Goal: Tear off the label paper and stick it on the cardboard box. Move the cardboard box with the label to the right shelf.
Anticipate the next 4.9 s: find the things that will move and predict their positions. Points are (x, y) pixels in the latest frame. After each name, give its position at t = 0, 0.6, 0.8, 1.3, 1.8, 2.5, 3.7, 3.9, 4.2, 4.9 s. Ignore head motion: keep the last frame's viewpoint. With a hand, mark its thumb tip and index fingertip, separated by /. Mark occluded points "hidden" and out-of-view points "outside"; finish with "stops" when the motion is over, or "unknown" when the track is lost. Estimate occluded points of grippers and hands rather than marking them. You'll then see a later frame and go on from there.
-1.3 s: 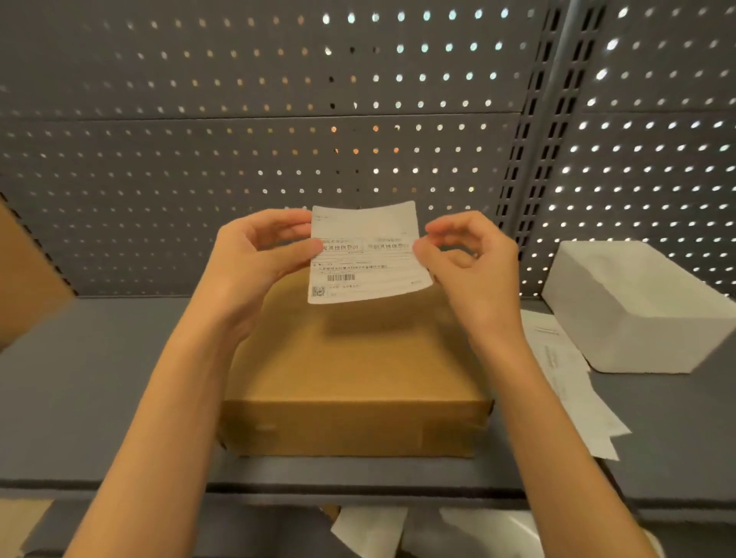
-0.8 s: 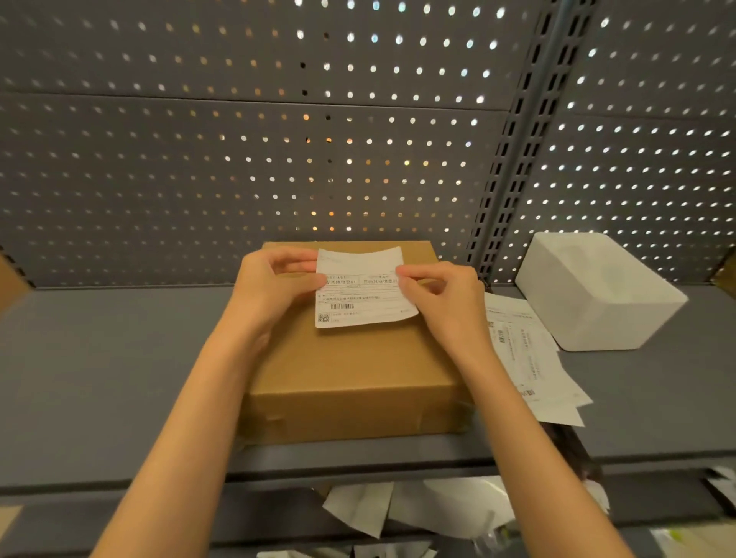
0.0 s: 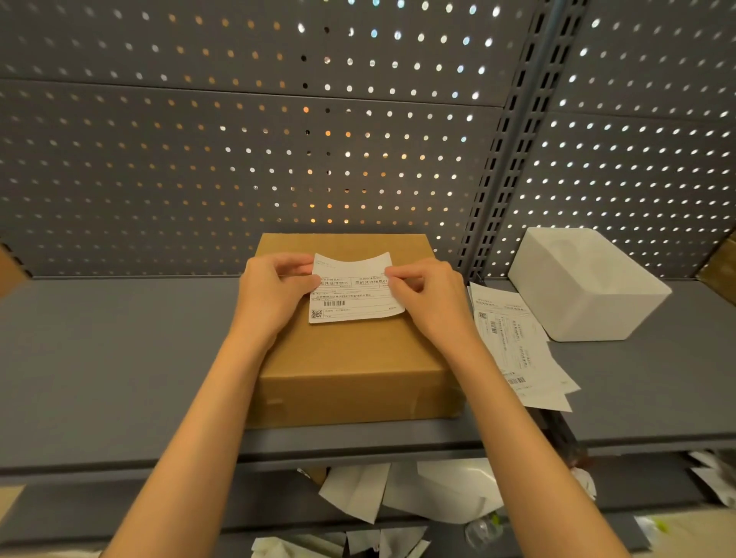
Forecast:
left hand: (315, 277)/(319, 257) (320, 276)/(304, 247) (319, 279)/(305, 248) (318, 286)/(310, 266) (343, 272)/(347, 255) (310, 278)/(304, 252) (346, 328)/(347, 288) (319, 329)/(318, 288) (299, 330)/(294, 289) (274, 316)/(258, 314)
right hand: (397, 273)/(384, 273) (396, 277)/(388, 286) (398, 280)/(397, 295) (396, 279)/(383, 271) (355, 268)/(348, 253) (380, 277)/(381, 255) (349, 331)/(350, 296) (377, 333)/(379, 296) (392, 332)/(392, 296) (424, 318)/(445, 312)

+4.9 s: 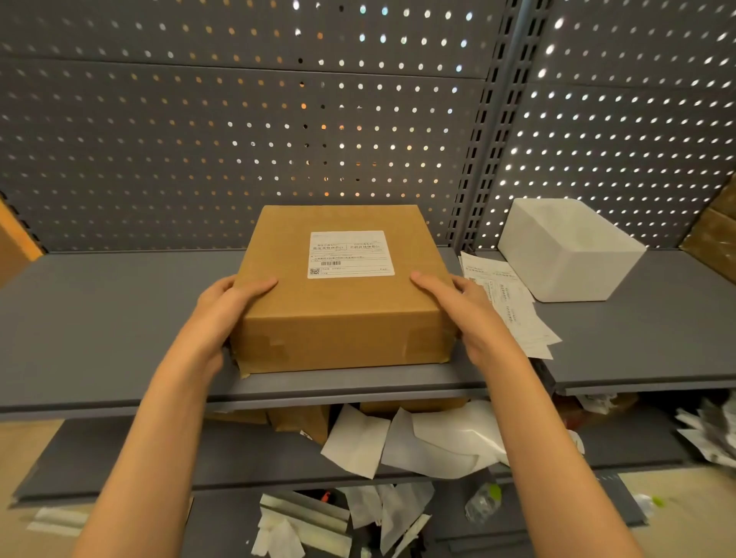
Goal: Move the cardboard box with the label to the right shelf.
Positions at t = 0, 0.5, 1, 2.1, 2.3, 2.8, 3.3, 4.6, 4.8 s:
white shipping label: (350, 254) (351, 234) (445, 216) outside outside outside outside outside outside
flat brown cardboard box: (343, 288) (341, 267) (426, 245) outside outside outside outside outside outside
left hand: (275, 270)/(261, 273) (263, 252)/(244, 240) (337, 229)/(316, 200) outside outside outside outside outside outside
right hand: (413, 270)/(434, 271) (421, 262)/(439, 253) (530, 274)/(552, 254) outside outside outside outside outside outside

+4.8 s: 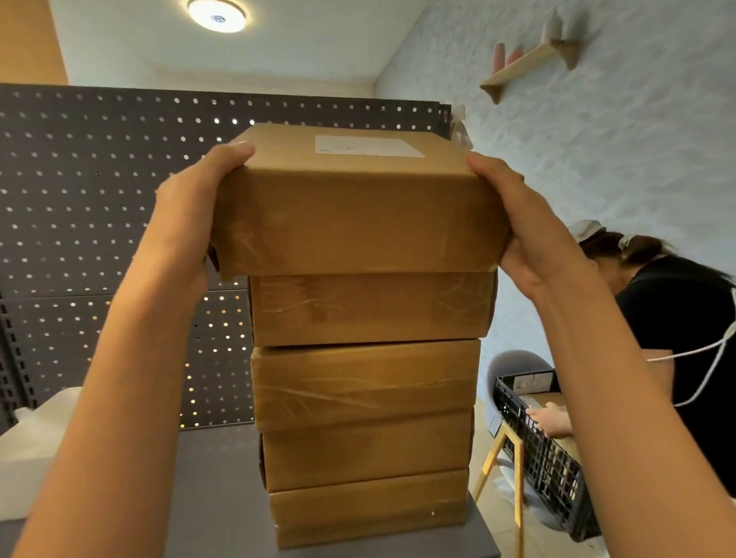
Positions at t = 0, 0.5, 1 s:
left hand: (249, 137)/(253, 156) (265, 147)/(272, 177) (287, 161)/(237, 153)
right hand: (467, 157)/(461, 161) (468, 158)/(460, 178) (467, 177)/(494, 167)

